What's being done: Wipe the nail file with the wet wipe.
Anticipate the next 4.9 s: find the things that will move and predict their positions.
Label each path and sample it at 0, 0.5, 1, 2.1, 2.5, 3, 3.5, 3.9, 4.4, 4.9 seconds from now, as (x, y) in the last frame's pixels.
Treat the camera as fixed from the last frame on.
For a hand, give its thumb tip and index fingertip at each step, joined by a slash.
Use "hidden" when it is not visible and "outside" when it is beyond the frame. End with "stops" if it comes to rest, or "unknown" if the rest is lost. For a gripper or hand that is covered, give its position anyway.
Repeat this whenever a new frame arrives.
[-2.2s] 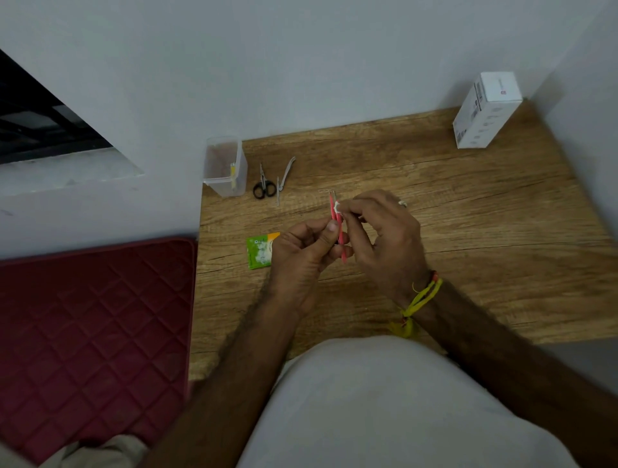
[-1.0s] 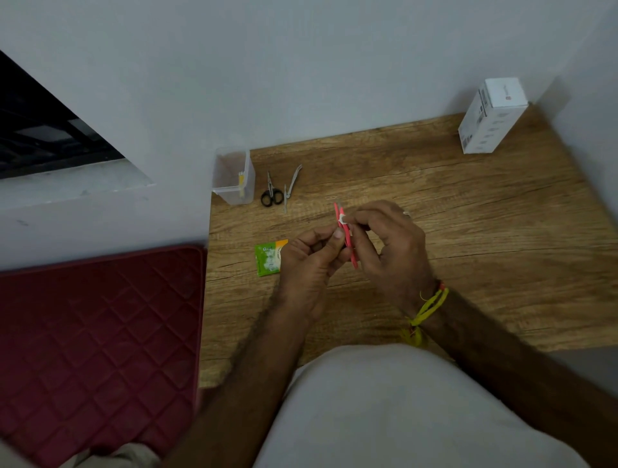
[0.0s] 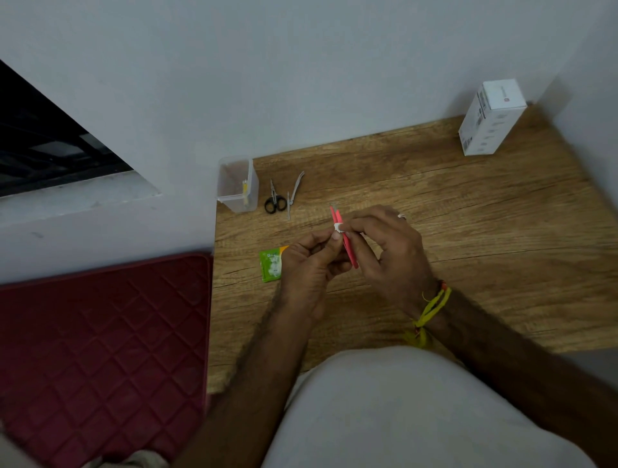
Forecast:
pink tweezers: (344, 238) (346, 234) (344, 232) (333, 221) (329, 218) (330, 217) (361, 233) (358, 239) stops
small folded white wet wipe: (339, 228) (345, 232) (346, 236) (340, 240) (341, 241) (358, 224) (356, 201) (349, 215) (352, 214) (355, 212)
left hand: (340, 237)/(347, 235) (342, 237)/(348, 232) (342, 232)/(345, 228) (329, 225)/(334, 220) (324, 222)/(329, 216) (327, 216)/(332, 216) (363, 233)/(358, 216) (362, 237)/(358, 224) (358, 239)/(360, 229) (360, 242)/(357, 233)
right hand: (353, 229)/(346, 224) (358, 233)/(351, 226) (358, 235)/(351, 230) (354, 241)/(346, 235) (353, 242)/(347, 237) (369, 229)/(362, 223) (368, 206)/(362, 200) (367, 217)/(358, 208) stops

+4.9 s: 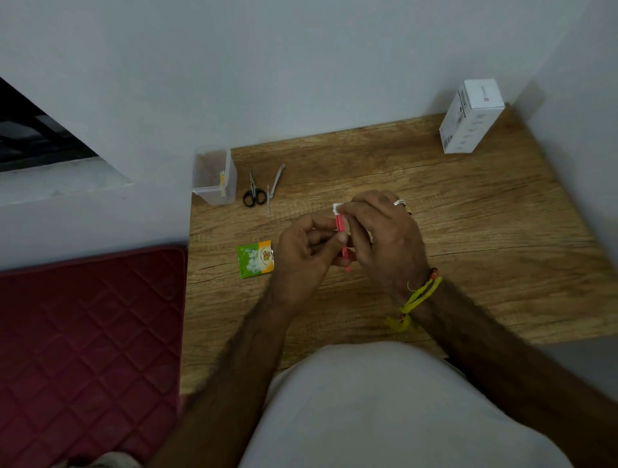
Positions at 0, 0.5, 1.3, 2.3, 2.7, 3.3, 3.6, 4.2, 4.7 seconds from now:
pink tweezers: (343, 237) (346, 242) (339, 239) (340, 239) (338, 238) (338, 231) (337, 234) (329, 225) (320, 215)
small folded white wet wipe: (337, 208) (337, 214) (331, 216) (334, 218) (329, 225) (335, 220) (334, 228) (332, 231) (326, 230)
left hand: (341, 239)/(338, 230) (342, 244)/(340, 232) (334, 239)/(337, 230) (335, 237)/(339, 229) (334, 238)/(337, 229) (331, 234)/(335, 223) (332, 237)/(338, 226) (322, 228)/(322, 219) (314, 221)/(315, 210)
right hand: (353, 214)/(343, 204) (349, 220)/(342, 214) (341, 220)/(336, 214) (346, 221)/(340, 215) (344, 226)/(337, 220) (348, 224)/(341, 218) (347, 232)/(341, 226) (343, 234)/(336, 229) (341, 233)/(334, 227)

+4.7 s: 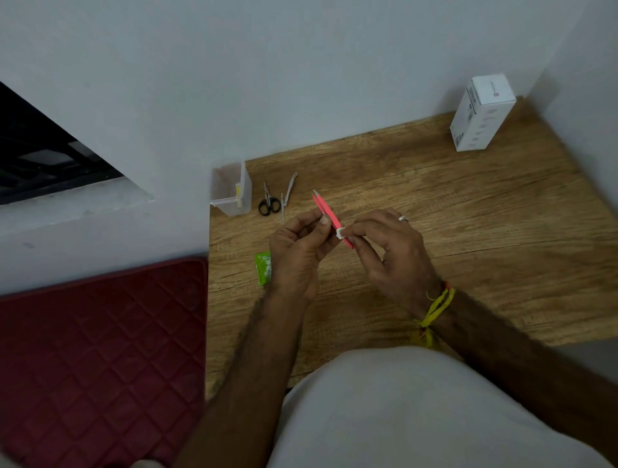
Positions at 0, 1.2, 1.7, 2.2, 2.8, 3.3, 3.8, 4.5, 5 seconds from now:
pink tweezers: (333, 219) (327, 213) (332, 220) (351, 232) (348, 237) (351, 238) (352, 235) (354, 233) (353, 224)
small folded white wet wipe: (340, 234) (340, 232) (342, 230) (347, 217) (358, 220) (361, 213) (357, 211) (360, 214) (357, 218)
left hand: (328, 225)/(328, 215) (327, 222)/(324, 212) (329, 225)/(328, 217) (347, 233)/(348, 222) (345, 237)/(349, 221) (347, 236)/(351, 220) (347, 234)/(350, 218) (352, 240)/(348, 227) (356, 247)/(351, 230)
right hand: (354, 236)/(347, 229) (355, 232)/(347, 229) (354, 230)/(346, 225) (360, 219)/(353, 213) (357, 223)/(353, 220) (363, 216)/(355, 214) (360, 213)/(352, 216) (360, 209)/(357, 212) (358, 216)/(353, 222)

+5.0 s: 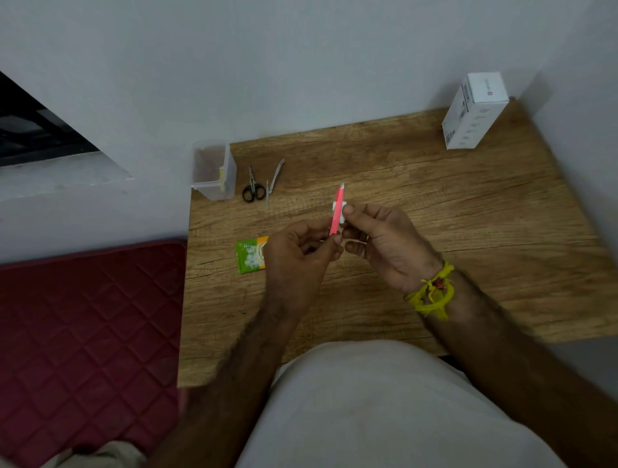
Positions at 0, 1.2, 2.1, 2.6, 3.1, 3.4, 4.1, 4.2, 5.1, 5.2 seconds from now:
small folded white wet wipe: (341, 211) (344, 212) (353, 194) (354, 188) (367, 186) (363, 188) (357, 202) (356, 206) (352, 209) (348, 215)
left hand: (338, 241)/(334, 223) (330, 234)/(332, 221) (320, 229)/(321, 220) (340, 233)/(335, 218) (342, 239)/(335, 223) (344, 240)/(336, 222) (346, 241)/(341, 224) (346, 240)/(341, 223) (349, 243)/(346, 225) (347, 243)/(346, 226)
right hand: (342, 209)/(337, 215) (344, 213)/(342, 210) (355, 198)/(353, 193) (358, 193)/(354, 189) (368, 190)/(366, 186) (365, 193)/(364, 190) (356, 205)/(353, 205) (355, 208)/(352, 209) (350, 211)/(347, 215) (348, 214)/(344, 218)

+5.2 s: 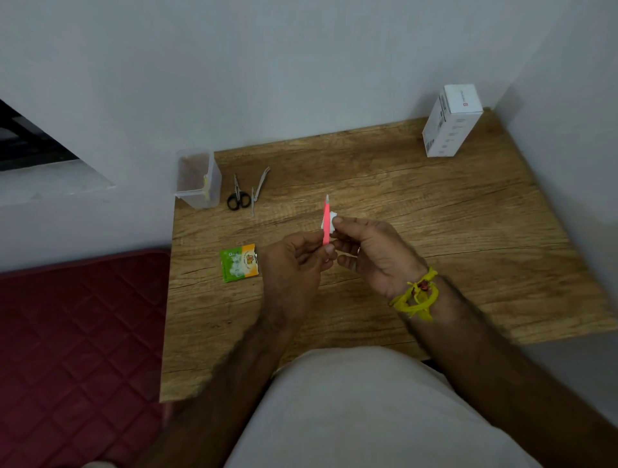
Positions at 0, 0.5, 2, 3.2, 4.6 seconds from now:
left hand: (330, 250)/(329, 232) (323, 245)/(325, 230) (326, 250)/(327, 234) (325, 247)/(315, 230) (321, 241)/(322, 226)
right hand: (331, 221)/(328, 225) (329, 217)/(328, 222) (334, 208)/(329, 209) (326, 222)/(323, 230) (324, 223)/(324, 225)

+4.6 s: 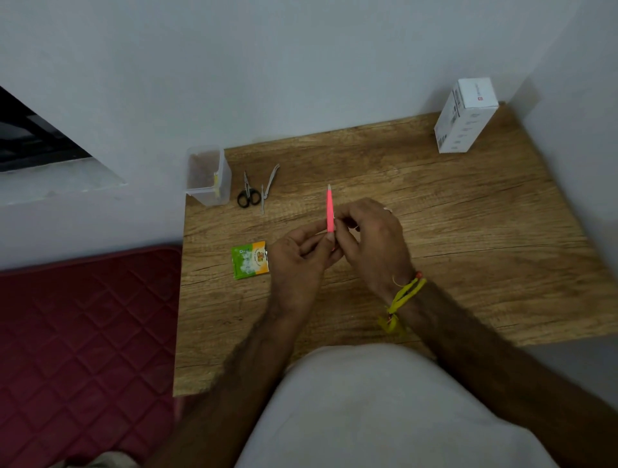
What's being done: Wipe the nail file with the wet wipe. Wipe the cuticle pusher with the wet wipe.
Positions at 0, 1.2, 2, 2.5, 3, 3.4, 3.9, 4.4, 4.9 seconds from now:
pink tweezers: (330, 216) (325, 222) (227, 218) (209, 170) (212, 183) stops
small folded white wet wipe: hidden (330, 211) (277, 221) (279, 205) (280, 205) (292, 201) (313, 198) (330, 210) (331, 211)
silver curved metal tweezers: (270, 180) (270, 180) (270, 180) (270, 180) (270, 180) (270, 177) (288, 196) (321, 240) (336, 242)
left hand: (333, 240)/(334, 224) (324, 243)/(321, 232) (223, 234)/(220, 230) (203, 178)/(195, 175) (241, 171)/(240, 174) (272, 172)/(266, 173) (287, 198)/(287, 198) (315, 236)/(324, 231) (330, 239)/(336, 227)
right hand: (336, 222)/(336, 223) (334, 214)/(334, 216) (274, 217)/(281, 223) (284, 205)/(286, 215) (283, 202)/(282, 207) (294, 200)/(294, 203) (317, 200)/(312, 204) (337, 213)/(337, 211) (341, 218)/(338, 214)

